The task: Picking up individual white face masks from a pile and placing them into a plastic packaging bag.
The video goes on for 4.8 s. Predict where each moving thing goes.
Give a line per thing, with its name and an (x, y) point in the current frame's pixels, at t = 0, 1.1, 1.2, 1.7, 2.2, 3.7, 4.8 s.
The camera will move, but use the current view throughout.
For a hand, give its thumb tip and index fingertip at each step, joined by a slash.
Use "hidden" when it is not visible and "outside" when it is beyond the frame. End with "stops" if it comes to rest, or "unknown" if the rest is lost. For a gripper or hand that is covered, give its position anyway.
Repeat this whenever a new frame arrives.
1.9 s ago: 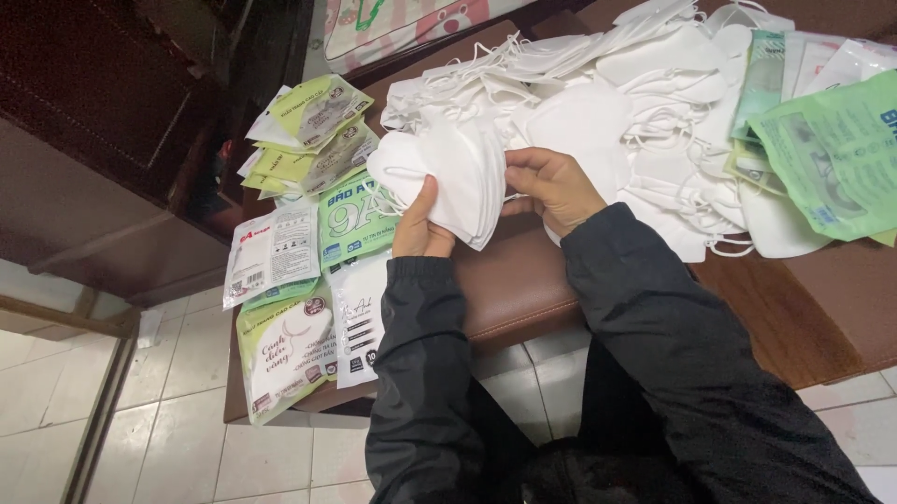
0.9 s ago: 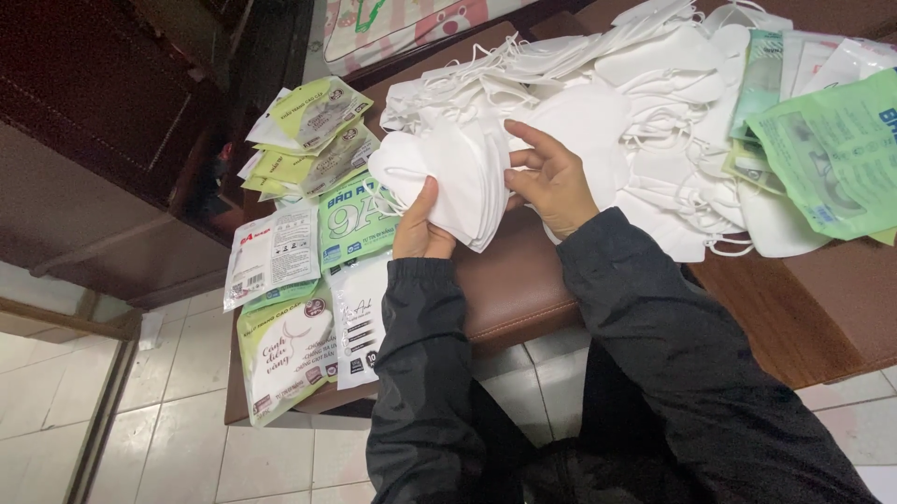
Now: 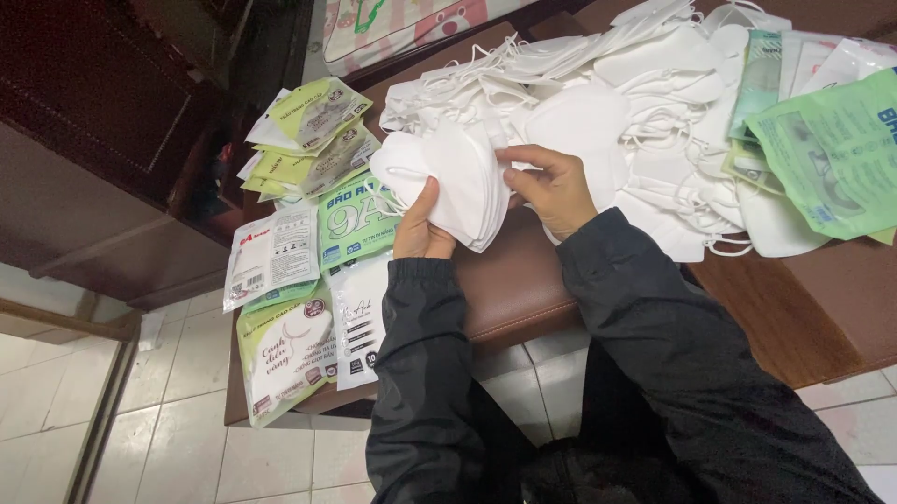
stack of white face masks: (448, 181) (448, 180) (448, 180) (447, 181) (448, 181) (451, 181) (467, 165)
left hand: (429, 179)/(435, 168) (428, 180)/(436, 169) (426, 179)/(435, 168) (427, 181)/(434, 168) (428, 180)/(433, 168) (432, 181)/(435, 171) (460, 177)/(419, 154)

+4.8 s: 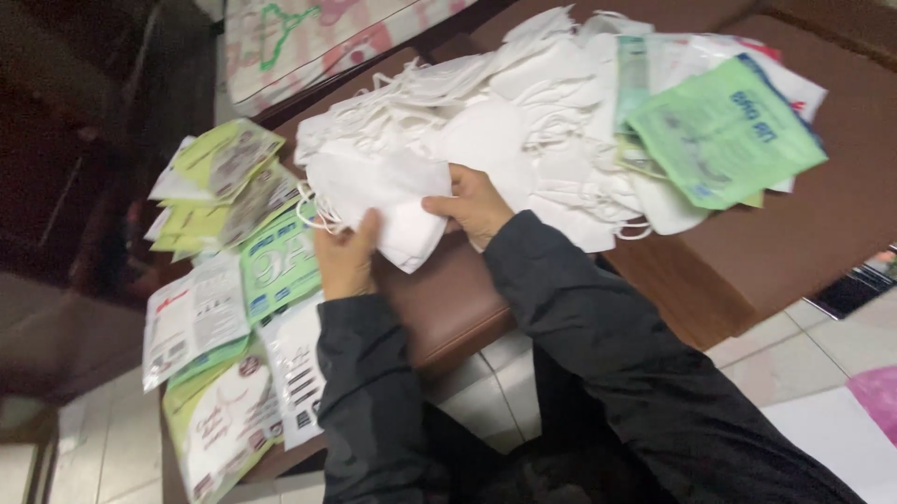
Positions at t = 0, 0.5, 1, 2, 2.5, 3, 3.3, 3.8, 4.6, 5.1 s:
stack of white face masks: (384, 199) (406, 132) (404, 142) (481, 99) (475, 109) (471, 112) (441, 141) (426, 213) (382, 202) hidden
green Bao An bag with blue top: (723, 133) (723, 133) (730, 119) (418, 240) (420, 256) (412, 255) (390, 245) (351, 212) (373, 200) (389, 219)
left hand: (378, 212)/(335, 194) (541, 166)/(543, 158) (698, 150)/(707, 152) (352, 279)/(360, 260) (341, 272)/(357, 253) (449, 237)/(421, 215) (416, 241)/(413, 221) (342, 228)/(334, 216) (416, 228)/(423, 213) (427, 232)/(432, 218)
right hand: (420, 202)/(424, 176) (448, 152)/(456, 138) (439, 156)/(447, 145) (507, 125)/(527, 106) (500, 139)/(518, 116) (496, 141)/(513, 118) (477, 155)/(483, 132) (461, 196)/(456, 174) (431, 208)/(431, 193) (435, 213)/(439, 212)

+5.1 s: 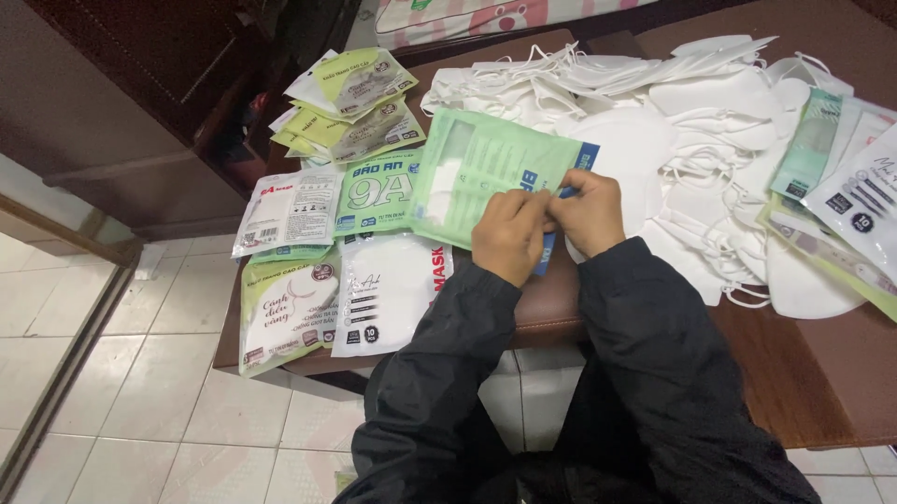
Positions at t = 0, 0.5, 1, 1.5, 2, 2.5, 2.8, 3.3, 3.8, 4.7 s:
green Bao An bag with blue top: (502, 182) (535, 262) (512, 206) (528, 220) (525, 181) (393, 234) (293, 291) (290, 300) (286, 308) (286, 308)
left hand: (540, 205)/(550, 193) (541, 243)/(506, 144) (461, 170)/(449, 170) (470, 183)/(451, 158) (474, 211)/(466, 182) (495, 206)/(471, 178) (545, 244)/(523, 228) (521, 251)/(502, 227) (445, 190)/(435, 179) (477, 198)/(476, 191)
right hand: (541, 192)/(545, 192) (567, 266)/(557, 257) (567, 181)/(570, 146) (572, 169)/(577, 159) (573, 160)/(562, 140) (420, 219)/(417, 200) (299, 274)/(306, 260) (307, 267)/(332, 223) (486, 176)/(480, 162) (617, 168)/(628, 155)

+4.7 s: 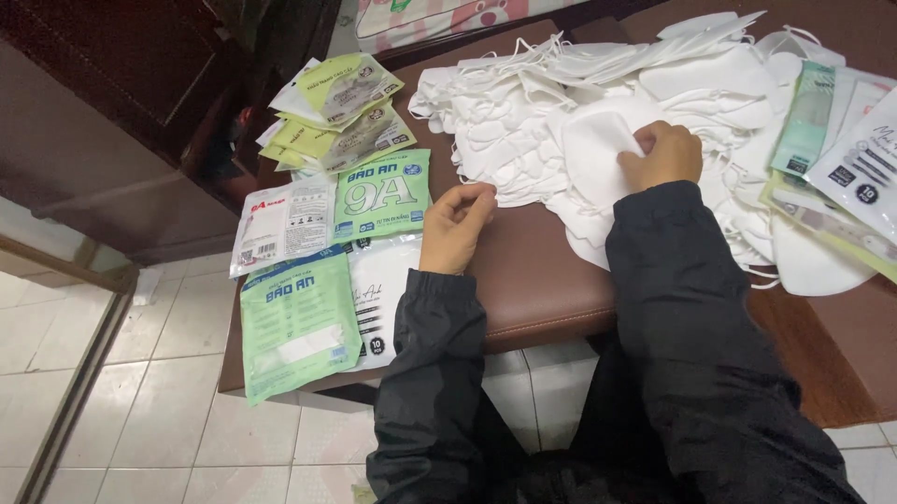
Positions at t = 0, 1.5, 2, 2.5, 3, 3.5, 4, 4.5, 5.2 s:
white face mask: (600, 157) (482, 206) (486, 206) (487, 207) (485, 207) (484, 223) hidden hidden hidden
white face mask: hidden (596, 146) (596, 146) (592, 154) (591, 151) (519, 191) (487, 207) stops
white face mask: hidden hidden hidden hidden hidden hidden (594, 151) (594, 151) (589, 171)
left hand: (491, 197)/(489, 189) (459, 199)/(467, 181) (463, 194)/(467, 179) (464, 194)/(468, 179) (462, 193)/(464, 179) (469, 181)/(468, 182) (465, 192)/(446, 178) (464, 200)/(466, 179) (459, 195)/(462, 179)
right hand: (629, 156)/(639, 142) (641, 141)/(647, 126) (632, 146)/(643, 125) (636, 136)/(635, 123) (644, 121)/(645, 113) (556, 157)/(559, 147) (630, 135)/(637, 125) (628, 154)/(645, 131) (638, 127)/(642, 123)

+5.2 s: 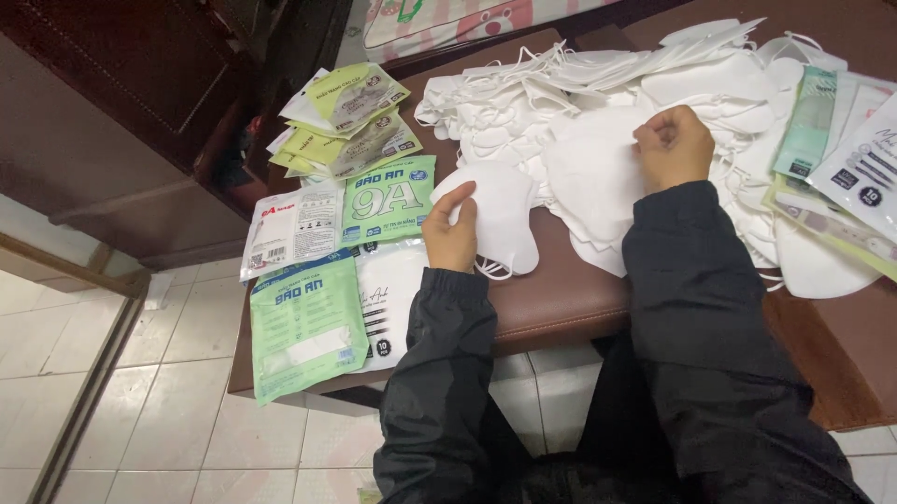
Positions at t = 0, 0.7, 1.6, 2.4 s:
white face mask: (596, 176) (588, 170) (496, 222) (490, 218)
white face mask: hidden hidden (606, 158) (551, 186)
left hand: (466, 199)/(470, 183) (464, 191)/(466, 182) (469, 196)/(406, 164) (468, 181)/(467, 184)
right hand: (645, 134)/(650, 129) (623, 141)/(627, 135) (640, 158)/(666, 130) (578, 152)/(592, 144)

